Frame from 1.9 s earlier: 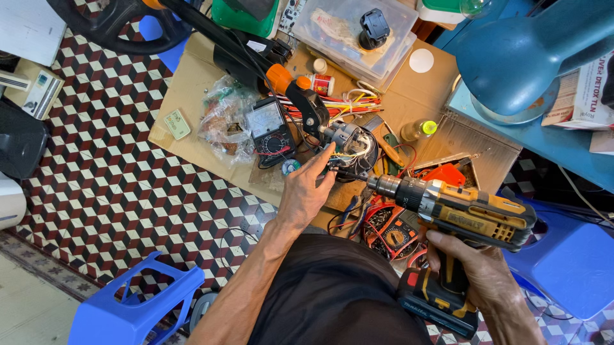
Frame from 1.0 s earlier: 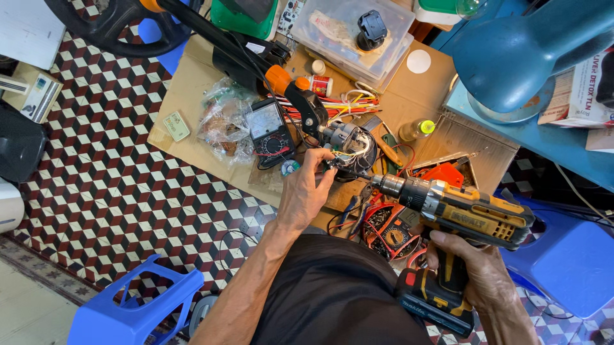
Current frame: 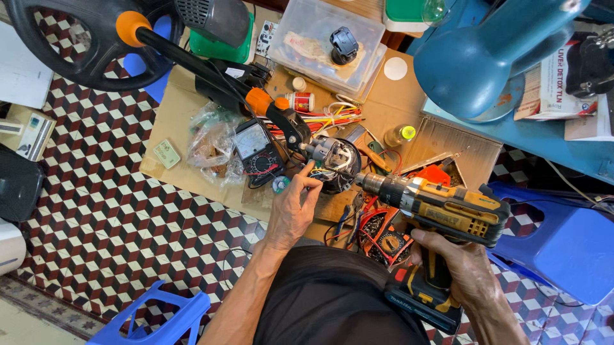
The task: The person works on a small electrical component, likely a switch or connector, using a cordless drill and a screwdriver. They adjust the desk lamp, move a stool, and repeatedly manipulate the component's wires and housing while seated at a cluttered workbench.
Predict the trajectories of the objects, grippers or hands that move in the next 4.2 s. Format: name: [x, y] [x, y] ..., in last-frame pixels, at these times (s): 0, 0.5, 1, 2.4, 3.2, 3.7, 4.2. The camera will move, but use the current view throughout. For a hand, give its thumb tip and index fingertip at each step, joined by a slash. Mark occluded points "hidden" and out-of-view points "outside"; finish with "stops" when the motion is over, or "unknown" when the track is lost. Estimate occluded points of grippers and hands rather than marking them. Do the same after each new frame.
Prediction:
yellow and black cordless drill: [443, 217] [446, 215] [451, 213] [455, 214] [457, 214] [460, 218] [468, 224]
left hand: [319, 189]/[312, 181] [316, 185]/[310, 165] [318, 185]/[312, 167] [323, 187]/[316, 168] [325, 186]/[323, 162] [327, 185]/[325, 166] [325, 183]/[318, 161]
right hand: [417, 235]/[413, 224] [421, 231]/[415, 221] [424, 232]/[413, 226] [427, 233]/[422, 224] [428, 234]/[424, 225] [431, 237]/[424, 229] [439, 238]/[432, 229]

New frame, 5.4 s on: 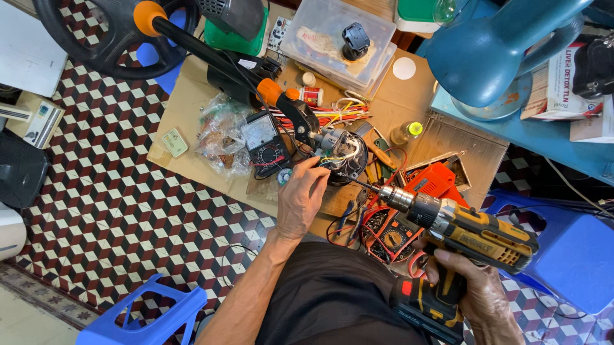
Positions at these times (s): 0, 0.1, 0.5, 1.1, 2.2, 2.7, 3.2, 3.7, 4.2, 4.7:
yellow and black cordless drill: [465, 240] [465, 239] [465, 237] [466, 232] [476, 226] [479, 229] [486, 234] [471, 242] [456, 245] [452, 240]
small green circuit board: [325, 161] [325, 161] [323, 163] [310, 170] [301, 174] [296, 177] [284, 192] [302, 179] stops
left hand: [328, 177]/[323, 169] [329, 177]/[323, 170] [327, 174]/[318, 169] [311, 165]/[312, 164] [313, 167]/[312, 164] [310, 170]/[308, 168] [296, 190]/[296, 189] [313, 181]/[311, 183] stops
right hand: [440, 253]/[432, 238] [440, 251]/[431, 236] [438, 249]/[432, 232] [442, 247]/[435, 231] [452, 242]/[444, 222] [455, 245]/[447, 224] [464, 254]/[458, 224] [449, 261]/[445, 235] [437, 260]/[430, 245] [436, 253]/[430, 237]

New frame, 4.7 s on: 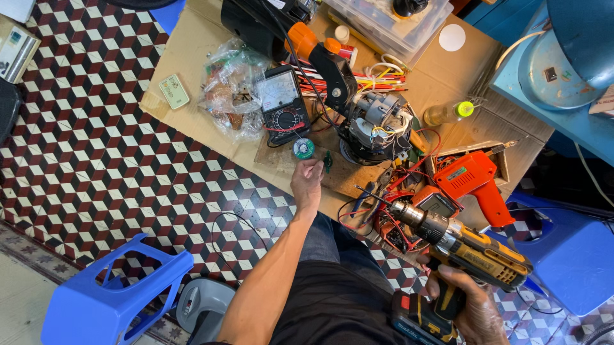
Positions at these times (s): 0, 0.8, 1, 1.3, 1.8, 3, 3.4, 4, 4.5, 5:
yellow and black cordless drill: [463, 258] [457, 244] [459, 235] [459, 236] [413, 208] outside [551, 326] [587, 259] [568, 249] [569, 248]
small green circuit board: [327, 162] [379, 201] stops
left hand: [320, 164]/[319, 165] [330, 178]/[334, 175] [331, 178]/[332, 174] [290, 155]/[290, 155] [248, 87]/[247, 83] [405, 109]/[399, 133] [458, 184]/[444, 195] [411, 219]/[396, 227] [492, 240]/[478, 246] [531, 258]/[519, 264]
right hand: [444, 268]/[439, 249] [433, 256]/[423, 240] [434, 252]/[424, 234] [415, 218]/[407, 204] [390, 177]/[387, 170] outside [590, 336]/[583, 324] outside/[609, 251] outside/[613, 236] [607, 247]/[602, 242]

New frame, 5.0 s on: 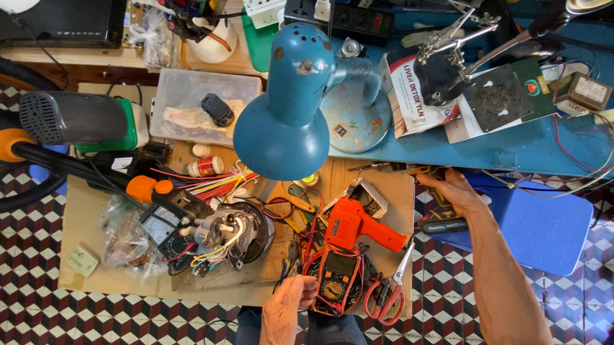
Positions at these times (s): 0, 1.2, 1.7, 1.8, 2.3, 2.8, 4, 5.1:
yellow and black cordless drill: [434, 187] [356, 206] stops
small black wired switch: [201, 268] hidden hidden hidden hidden hidden [174, 277] [179, 274]
small bottle with yellow cap: [308, 180] [308, 180] [308, 180] [307, 198] [284, 166] [236, 180] stops
left hand: [294, 278]/[312, 282] [214, 336]/[231, 327] [169, 337]/[192, 329] [169, 329]/[191, 325] [165, 300]/[186, 301] [176, 286]/[195, 285] [167, 278]/[181, 274] [184, 267]/[194, 268]
right hand: [418, 180]/[421, 175] [264, 308]/[269, 287] [254, 231]/[281, 209] [256, 217]/[278, 199] [253, 176]/[268, 165] [202, 274]/[212, 267] [205, 278]/[207, 275] [208, 274]/[205, 274]

